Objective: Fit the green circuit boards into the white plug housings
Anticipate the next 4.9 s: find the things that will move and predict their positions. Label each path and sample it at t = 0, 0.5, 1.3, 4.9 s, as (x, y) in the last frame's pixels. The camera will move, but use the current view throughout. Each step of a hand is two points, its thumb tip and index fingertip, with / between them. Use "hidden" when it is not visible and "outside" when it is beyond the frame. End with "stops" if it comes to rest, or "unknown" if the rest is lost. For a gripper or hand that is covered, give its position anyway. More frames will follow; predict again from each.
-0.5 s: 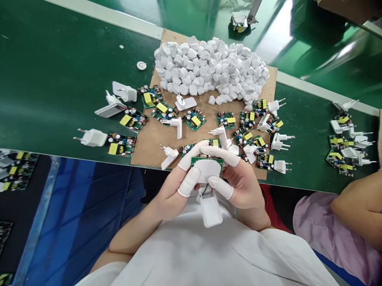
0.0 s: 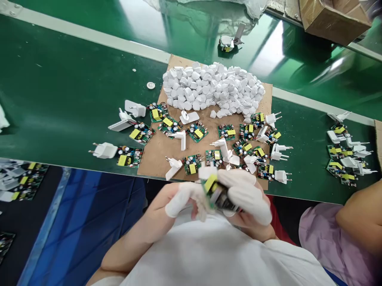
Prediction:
green circuit board with white plug: (217, 193) (200, 186) (193, 168) (204, 182)
left hand: (188, 185)/(208, 196) (182, 176)/(197, 164) (182, 172)/(184, 154) unknown

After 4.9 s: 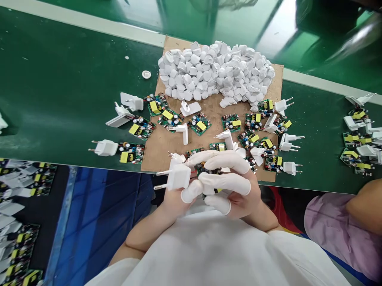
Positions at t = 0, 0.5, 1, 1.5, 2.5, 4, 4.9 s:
green circuit board with white plug: (209, 178) (207, 179) (211, 174) outside outside stops
green circuit board with white plug: (196, 153) (196, 153) (196, 153) (196, 153) (190, 166) (187, 163) (176, 168)
right hand: (201, 198)/(198, 192) (204, 203)/(202, 177) (202, 197)/(209, 158) (291, 24)/(281, 25) (241, 86)/(233, 73) (229, 69)/(213, 67) (235, 70)/(221, 71)

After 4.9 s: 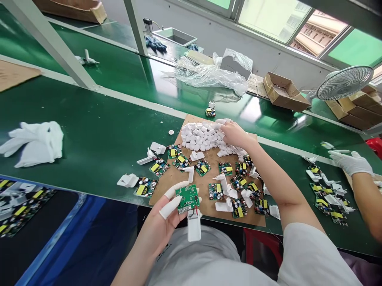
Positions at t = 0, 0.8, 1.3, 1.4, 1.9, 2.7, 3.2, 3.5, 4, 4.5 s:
green circuit board with white plug: (187, 198) (198, 196) (206, 201) (207, 202) (213, 209) (219, 202) (218, 206) (218, 202) (219, 199) (215, 197)
soft white pad: hidden hidden (206, 204) (207, 208) hidden hidden hidden (219, 207) (218, 204) (217, 202)
left hand: (183, 191)/(188, 183) (191, 190)/(197, 183) (201, 193)/(206, 185) (202, 195)/(207, 187) (209, 205)/(211, 198) (216, 219)/(215, 190) (218, 210)/(217, 196) (215, 202)/(217, 198) (217, 200)/(218, 196) (215, 193)/(213, 195)
right hand: (226, 135)/(218, 134) (220, 138)/(215, 136) (208, 209)/(205, 207) (208, 210)/(207, 206) (208, 212)/(214, 200) (215, 210)/(213, 199) (217, 207)/(214, 195) (215, 207)/(213, 189) (219, 200)/(213, 192) (221, 202)/(214, 185)

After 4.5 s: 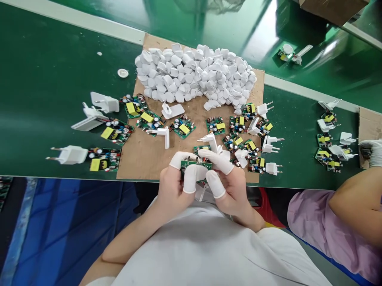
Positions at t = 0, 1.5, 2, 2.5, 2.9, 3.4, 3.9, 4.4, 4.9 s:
green circuit board with white plug: (196, 168) (198, 172) (198, 172) (200, 174) (197, 170) (197, 173) (196, 174) (191, 175) (193, 173)
soft white pad: (201, 172) (200, 174) (198, 174) (200, 177) (199, 174) (196, 175) (195, 178) (193, 178) (192, 177)
left hand: (198, 162)/(197, 163) (195, 170)/(203, 151) (198, 177)/(203, 150) (195, 176)/(200, 149) (191, 171)/(203, 149) (195, 176)/(202, 161) (193, 174)/(205, 158) (190, 166)/(202, 158) (186, 168)/(201, 150)
right hand: (205, 174)/(195, 151) (191, 182)/(186, 152) (200, 179)/(189, 150) (203, 179)/(191, 150) (201, 184)/(188, 149) (197, 168)/(187, 157) (190, 172)/(187, 165) (196, 173)/(181, 164) unknown

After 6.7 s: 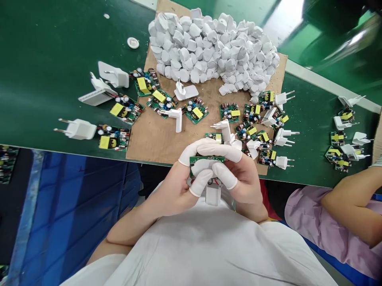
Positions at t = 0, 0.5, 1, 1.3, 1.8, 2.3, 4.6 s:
green circuit board with white plug: (207, 166) (207, 170) (208, 165) (210, 168) (215, 165) (213, 163) (190, 149)
soft white pad: (204, 167) (202, 171) (208, 169) (210, 171) (213, 170) (214, 165) hidden
left hand: (212, 171)/(215, 139) (214, 182)/(219, 142) (201, 169)/(213, 141) (206, 176)/(216, 135) (207, 165)/(222, 137) (213, 157)/(223, 145) (175, 128)/(184, 133)
right hand: (211, 164)/(193, 154) (205, 167)/(196, 161) (207, 179)/(193, 151) (210, 171)/(197, 153) (213, 162)/(201, 155) (225, 153)/(202, 152) (233, 72)/(230, 76)

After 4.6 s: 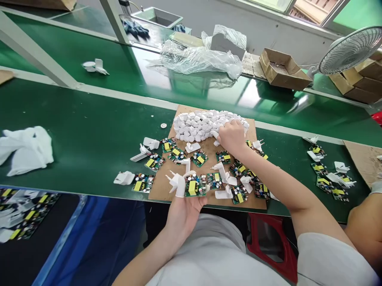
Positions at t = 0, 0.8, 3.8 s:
green circuit board with white plug: (196, 186) (197, 184) (209, 196)
left hand: (186, 171)/(191, 175) (185, 174)/(188, 165) unknown
right hand: (220, 133)/(219, 135) (218, 151)/(220, 153) (212, 213)/(202, 194)

